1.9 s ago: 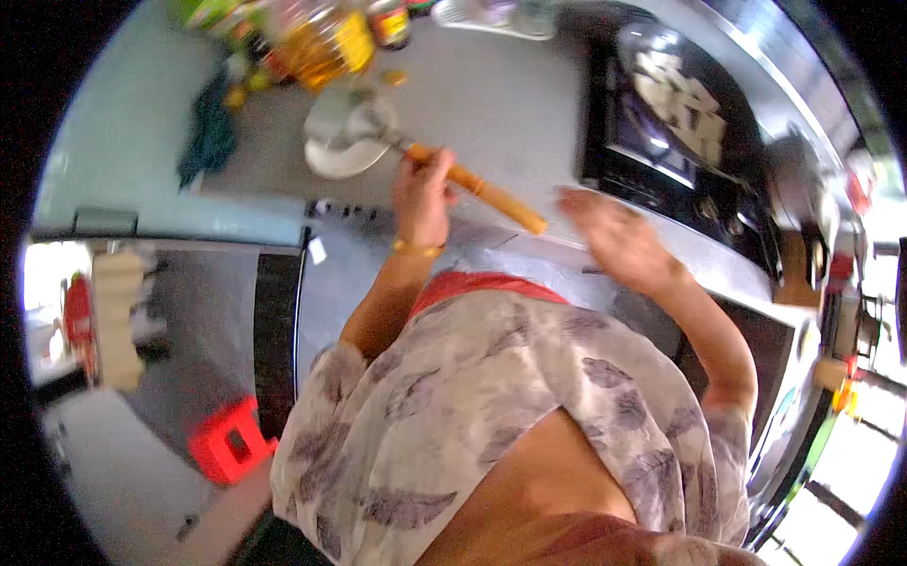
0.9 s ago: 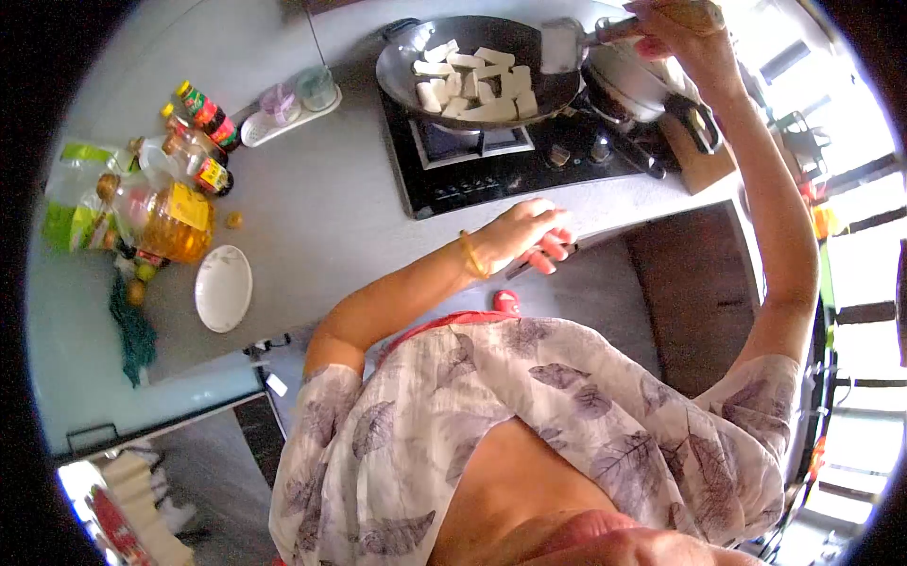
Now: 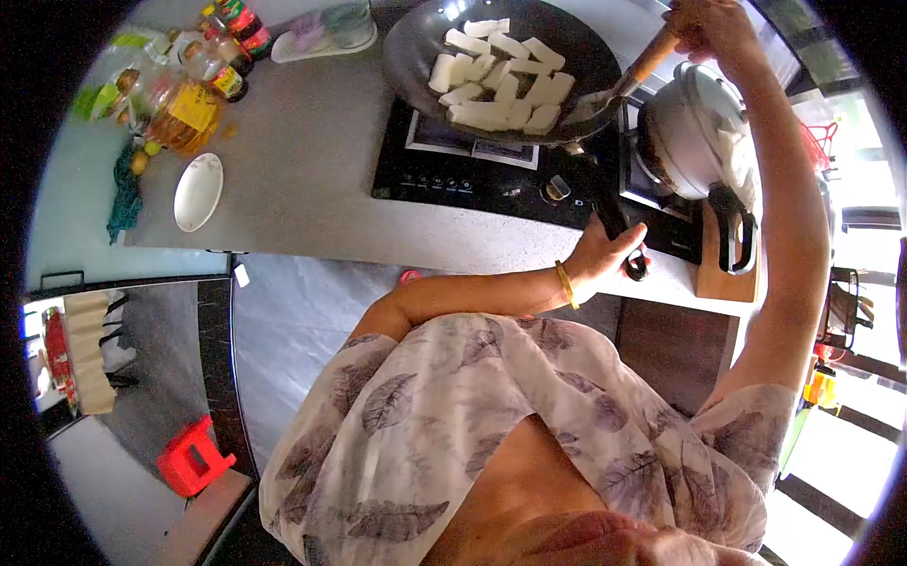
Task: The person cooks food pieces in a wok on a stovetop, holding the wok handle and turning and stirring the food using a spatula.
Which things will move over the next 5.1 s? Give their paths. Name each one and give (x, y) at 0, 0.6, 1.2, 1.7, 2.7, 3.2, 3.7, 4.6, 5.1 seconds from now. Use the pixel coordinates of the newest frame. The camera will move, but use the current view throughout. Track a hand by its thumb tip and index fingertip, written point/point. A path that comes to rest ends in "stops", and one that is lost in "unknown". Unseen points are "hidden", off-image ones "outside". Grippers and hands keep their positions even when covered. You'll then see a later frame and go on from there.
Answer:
metal spatula with wooden handle: (631, 79) (653, 79) (635, 58) (629, 58) (635, 51) (630, 59) (617, 76) (616, 83) (624, 96)
left hand: (640, 228)/(632, 226) (636, 239)/(621, 229) (609, 253)/(609, 250) (608, 254)/(604, 241) (610, 251)/(606, 243) (610, 249)/(606, 245) (617, 252)/(613, 251) (620, 250)/(616, 244) (622, 247)/(617, 236)
right hand: outside/(676, 13) (693, 2)/(693, 25) (654, 35)/(650, 32) (654, 41)/(649, 38) (649, 30)/(648, 29) (646, 44)/(647, 46) (641, 85)/(640, 81) (653, 95)/(650, 94) (689, 108)/(673, 107)

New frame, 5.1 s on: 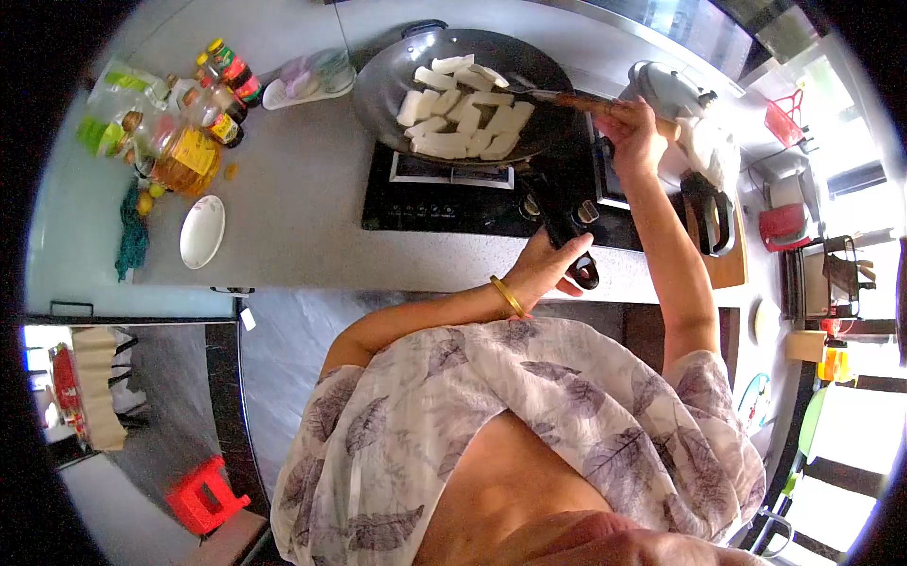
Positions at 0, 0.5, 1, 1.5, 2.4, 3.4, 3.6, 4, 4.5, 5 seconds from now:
metal spatula with wooden handle: (575, 102) (584, 97) (596, 76) (569, 73) (572, 58) (564, 55) (576, 65) (580, 74) (570, 67) (568, 69)
left hand: (588, 239)/(585, 232) (588, 240)/(582, 234) (587, 241)/(584, 235) (602, 232)/(603, 240) (606, 224)/(604, 223) (604, 234)/(603, 224) (605, 230)/(606, 226) stops
right hand: (637, 100)/(623, 104) (666, 111)/(643, 100) (675, 66)/(655, 61) (591, 30)/(590, 38) (600, 1)/(594, 11) (584, 11)/(577, 18) (605, 29)/(597, 32) (614, 42)/(605, 45) (605, 25)/(594, 31) (605, 31)/(594, 37)

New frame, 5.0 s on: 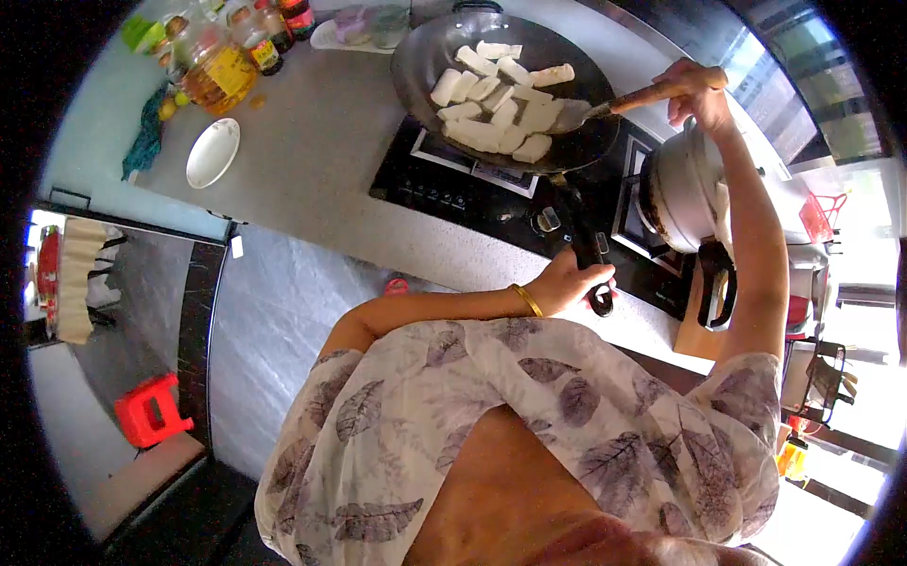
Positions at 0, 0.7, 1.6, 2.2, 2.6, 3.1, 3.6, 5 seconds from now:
metal spatula with wooden handle: (626, 100) (610, 137) (619, 110) (603, 122) (600, 127) (597, 133) (603, 151) (546, 127)
white tofu pieces: (500, 102) (498, 104) (497, 100) (495, 100) (493, 98) (491, 98) (493, 102) (482, 93)
right hand: (677, 75)/(664, 77) (649, 124)/(644, 129) (670, 94)/(660, 95) (662, 119)/(652, 114) (656, 136)/(650, 125) (653, 142)/(644, 138) (662, 150)/(656, 152) (547, 153)/(553, 127)

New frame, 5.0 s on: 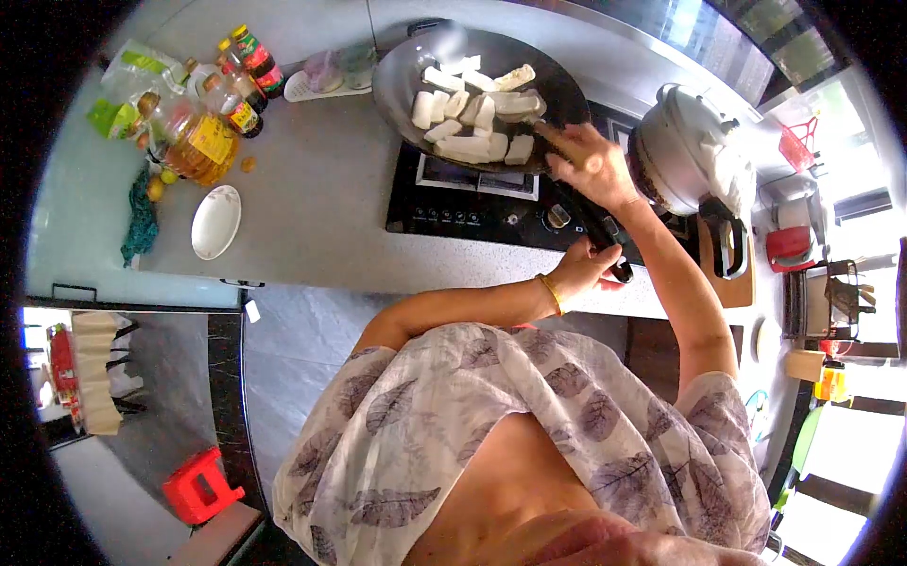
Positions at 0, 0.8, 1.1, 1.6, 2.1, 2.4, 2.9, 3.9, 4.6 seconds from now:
metal spatula with wooden handle: (546, 132) (522, 126) (533, 133) (544, 133) (570, 146) (570, 97) (603, 58) (522, 65) (491, 65)
left hand: (617, 248)/(615, 244) (618, 249)/(621, 246) (615, 252)/(620, 256) (611, 257)/(618, 267) (601, 260)/(604, 272) (586, 262)/(589, 274) (549, 256)/(555, 263) (444, 268)/(454, 270) (427, 270)/(436, 271)
right hand: (552, 155)/(552, 130) (526, 150)/(525, 134) (538, 159)/(542, 143) (553, 157)/(558, 141) (593, 162)/(586, 147) (609, 58)/(603, 61) (653, 9)/(658, 17) (543, 67)/(534, 54) (497, 61)/(496, 55)

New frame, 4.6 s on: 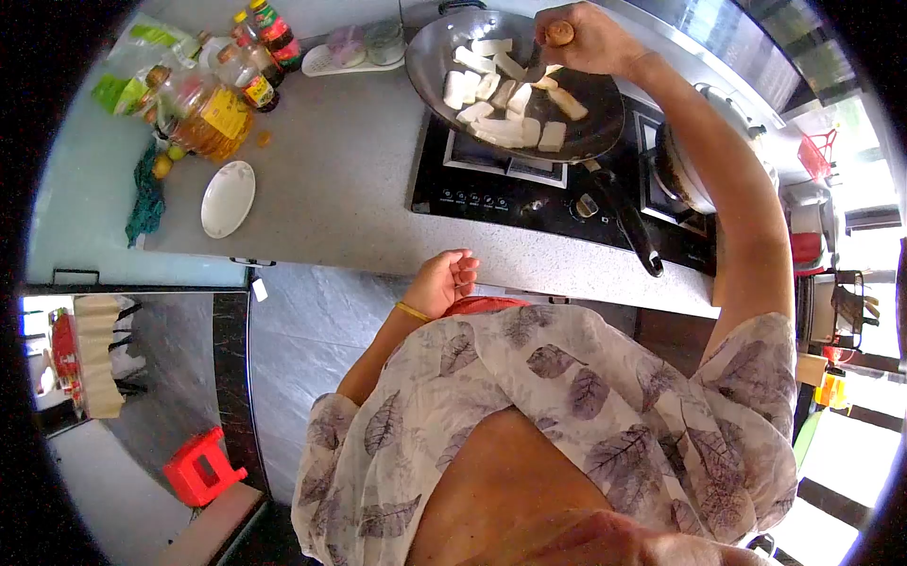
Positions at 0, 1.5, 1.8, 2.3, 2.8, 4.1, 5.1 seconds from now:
metal spatula with wooden handle: (544, 51) (589, 90) (609, 79) (561, 62) (606, 73) stops
left hand: (457, 254)/(466, 256) (454, 253)/(464, 254) (453, 253)/(461, 255) (453, 255)/(461, 256) (447, 256)/(456, 256) (497, 253)/(504, 257) (643, 218)/(643, 224)
right hand: (551, 48)/(550, 42) (606, 112)/(592, 100) (633, 100)/(619, 82) (583, 72)/(576, 57) (631, 83)/(618, 70) (649, 58)/(636, 49) (647, 36)/(637, 43)

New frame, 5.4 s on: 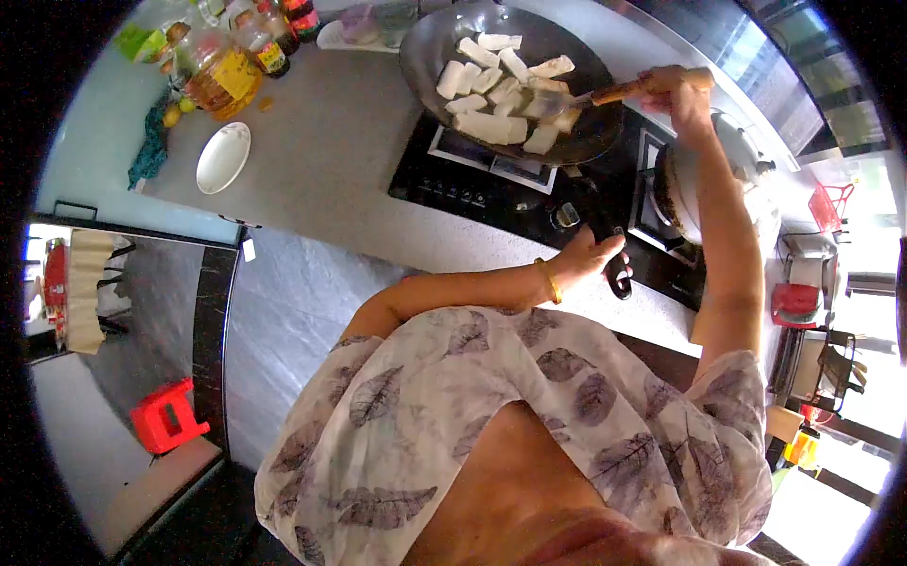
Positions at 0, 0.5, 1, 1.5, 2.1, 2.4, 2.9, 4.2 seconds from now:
metal spatula with wooden handle: (604, 96) (615, 103) (593, 99) (594, 109) (601, 120) (623, 127) (555, 64) (546, 66)
white tofu pieces: (506, 95) (510, 95) (510, 94) (508, 94) (507, 96) (504, 95) (493, 96) (482, 91)
left hand: (621, 237)/(624, 246) (625, 238)/(624, 245) (624, 238)/(628, 246) (624, 240)/(628, 249) (619, 237)/(624, 247) (594, 242)/(596, 259) (538, 247)/(544, 258) unknown
right hand: (659, 67)/(647, 71) (662, 77)/(652, 76) (646, 84)/(636, 82) (648, 103)/(640, 99) (663, 132)/(649, 126) (686, 139)/(675, 134) (590, 64)/(595, 59) (556, 55)/(565, 57)

